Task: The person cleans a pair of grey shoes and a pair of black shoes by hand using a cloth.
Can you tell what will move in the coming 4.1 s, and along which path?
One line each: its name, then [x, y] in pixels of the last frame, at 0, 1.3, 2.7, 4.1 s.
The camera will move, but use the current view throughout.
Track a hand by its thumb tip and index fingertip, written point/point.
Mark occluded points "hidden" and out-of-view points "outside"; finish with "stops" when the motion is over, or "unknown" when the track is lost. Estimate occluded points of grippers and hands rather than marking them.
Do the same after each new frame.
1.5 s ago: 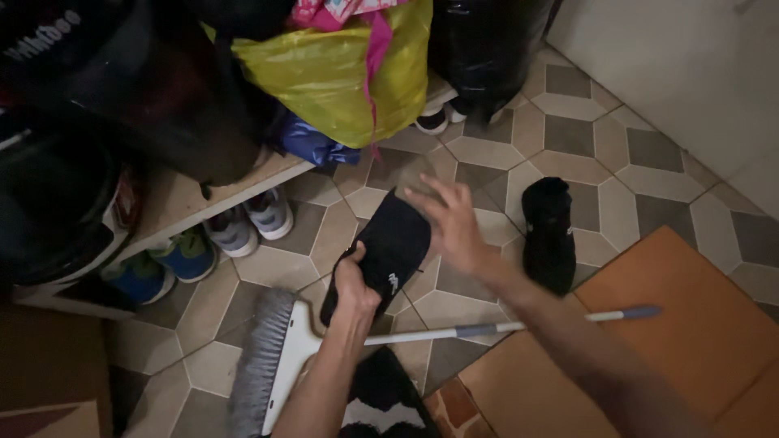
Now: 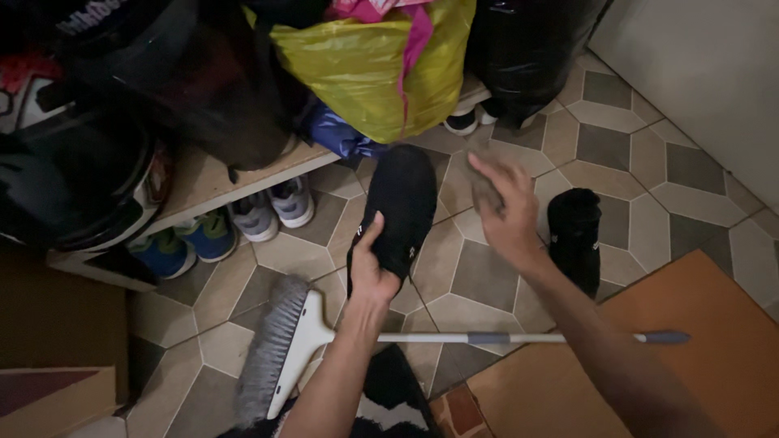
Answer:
black sneaker: [397, 217] [404, 226] [368, 246] [359, 244]
grey-brown cloth: [483, 183] [447, 178] [440, 189] [438, 174]
left hand: [376, 213]/[390, 202] [400, 221]/[416, 216] [401, 227]/[403, 230] [404, 232]/[402, 225]
right hand: [482, 191]/[477, 156] [473, 213]/[444, 187] [452, 231]/[429, 216] [445, 220]/[421, 190]

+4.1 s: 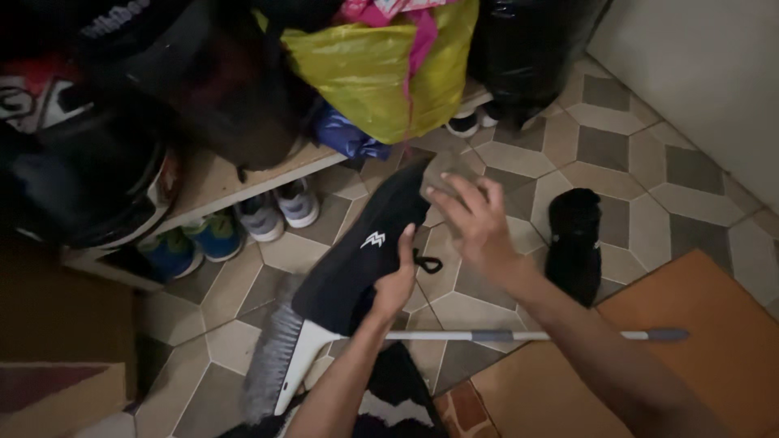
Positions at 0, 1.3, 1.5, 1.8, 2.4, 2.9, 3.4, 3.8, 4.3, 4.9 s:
black sneaker: [365, 248] [369, 261] [390, 241] [379, 248] [406, 255] [408, 248] [408, 241] [399, 246] [393, 232] [382, 255]
grey-brown cloth: [443, 178] [422, 189] [481, 186] [421, 201] [436, 204] [456, 175] [481, 169] [458, 203] [480, 156] [442, 219]
left hand: [410, 236]/[407, 229] [416, 240]/[407, 233] [396, 231]/[400, 242] [395, 230]/[397, 225] [395, 228]/[407, 223] [394, 230]/[406, 223] [397, 226]/[402, 225] [399, 229]/[403, 229] [395, 212]/[394, 216] [390, 228]/[393, 230]
right hand: [450, 222]/[426, 193] [439, 229]/[409, 209] [494, 218]/[462, 188] [436, 246]/[408, 217] [448, 241]/[425, 220] [463, 218]/[443, 185] [473, 193]/[489, 144] [475, 231]/[448, 216] [483, 191]/[462, 174] [456, 257]/[434, 238]

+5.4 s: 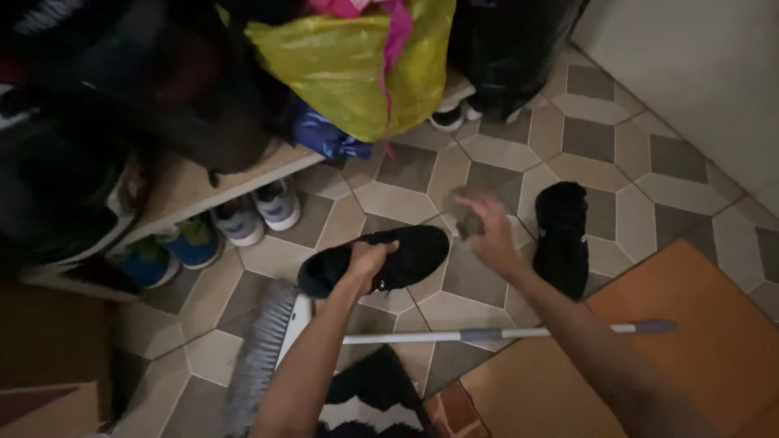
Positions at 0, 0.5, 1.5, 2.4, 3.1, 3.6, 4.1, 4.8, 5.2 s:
black sneaker: [383, 259] [381, 264] [376, 268] [382, 254] [387, 270] [385, 266] [382, 260] [379, 255] [419, 249]
grey-brown cloth: [464, 214] [436, 259] [425, 278] [461, 254] [390, 222] [428, 258] [430, 337] [471, 274] [518, 234]
left hand: [396, 243]/[393, 249] [401, 261]/[377, 261] [402, 264]/[378, 259] [422, 256]/[392, 263] [386, 262]/[394, 277] [382, 265]/[389, 275] [382, 260]/[394, 272] [410, 297]/[403, 287] [419, 211]/[413, 216]
right hand: [475, 233]/[458, 199] [457, 292]/[429, 268] [436, 310]/[421, 297] [459, 243]/[453, 246] [406, 231]/[387, 210] [428, 266]/[425, 243] [437, 344]/[423, 323] [463, 279]/[463, 263] [521, 230]/[527, 209]

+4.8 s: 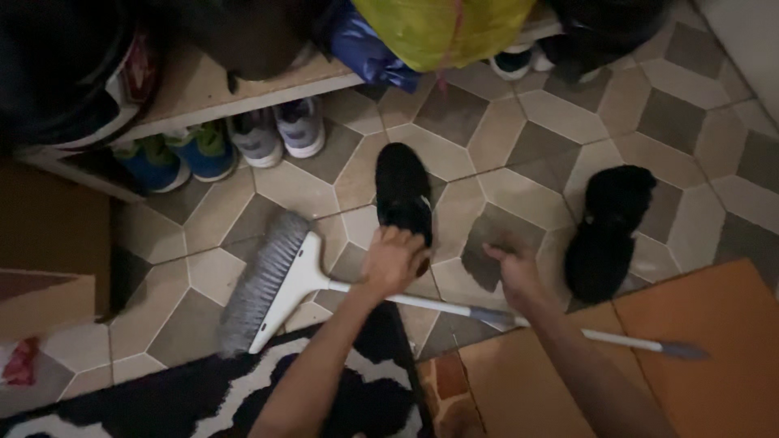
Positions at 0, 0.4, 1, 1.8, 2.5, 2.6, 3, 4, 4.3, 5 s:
black sneaker: [403, 204] [450, 207] [452, 204] [451, 206] [473, 255] [465, 262] [474, 258] [470, 259] [464, 258] [437, 237]
grey-brown cloth: [497, 243] [568, 213] [489, 189] [519, 220] [464, 243] [495, 245] [561, 249] [509, 249] [486, 238] [415, 270]
left hand: [428, 255]/[422, 243] [460, 165]/[451, 169] [433, 171]/[447, 167] [411, 202]/[418, 186] [423, 252]/[438, 234] [422, 251]/[438, 234] [422, 255]/[439, 237] [479, 228]/[481, 231] [473, 218]/[475, 216] [394, 247]/[397, 260]
right hand: [487, 247]/[490, 230] [573, 209]/[586, 185] [483, 233]/[471, 203] [510, 244]/[493, 211] [466, 280]/[453, 249] [494, 278]/[478, 250] [553, 281]/[558, 244] [540, 293]/[508, 262] [510, 283]/[483, 243] [434, 301]/[405, 287]

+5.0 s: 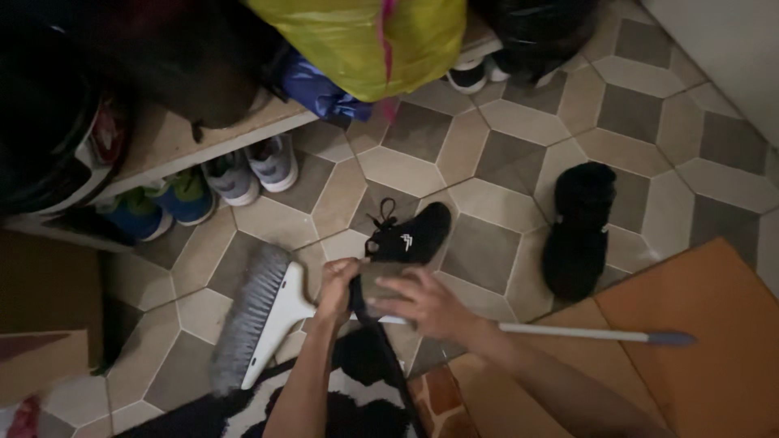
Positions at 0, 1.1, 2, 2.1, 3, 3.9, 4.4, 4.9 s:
black sneaker: [402, 249] [386, 259] [410, 213] [406, 209] [415, 228] [413, 221] [421, 220] [368, 217]
grey-brown cloth: [381, 285] [426, 227] [493, 227] [482, 204] [403, 184] [445, 167] [520, 234] [541, 247]
left hand: [362, 265]/[365, 277] [349, 253]/[358, 267] [443, 266]/[430, 267] [430, 246]/[417, 232] [444, 258]/[430, 240] [436, 254]/[422, 235] [419, 245]/[400, 223] [348, 224]/[341, 218]
right hand: [403, 312]/[371, 302] [437, 270]/[418, 240] [501, 224]/[501, 210] [491, 205]/[487, 194] [417, 204]/[388, 195] [451, 179]/[437, 158] [525, 231]/[513, 214] [543, 230]/[544, 212]

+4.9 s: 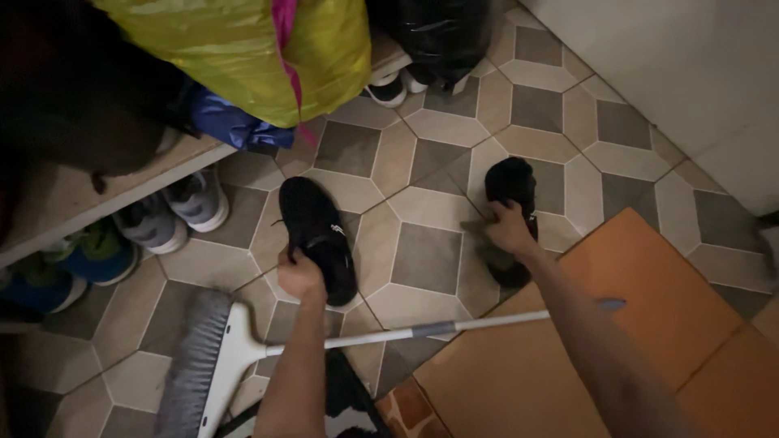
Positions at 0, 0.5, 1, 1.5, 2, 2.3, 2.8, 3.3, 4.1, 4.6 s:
black sneaker: [511, 213] [422, 261] [397, 278] [398, 264] [397, 265] [401, 265] [391, 273] [395, 277] [387, 250] [391, 253]
grey-brown cloth: [487, 243] [451, 283] [483, 252] [463, 248] [435, 262] [436, 266] [440, 275] [411, 240] [433, 204] [408, 211]
left hand: [296, 249]/[288, 244] [340, 262]/[335, 244] [402, 305]/[398, 300] [381, 270]/[402, 284] [402, 287]/[405, 278] [398, 274]/[410, 287] [388, 276]/[393, 278] [390, 277]/[401, 267] [361, 259]/[392, 241] [346, 256]/[392, 230]
right hand: [487, 227]/[485, 209] [459, 295]/[448, 285] [494, 254]/[483, 238] [472, 244]/[460, 227] [417, 291]/[406, 283] [429, 283]/[407, 267] [456, 282]/[427, 266] [437, 245]/[425, 222] [451, 224]/[433, 181] [423, 260]/[388, 240]

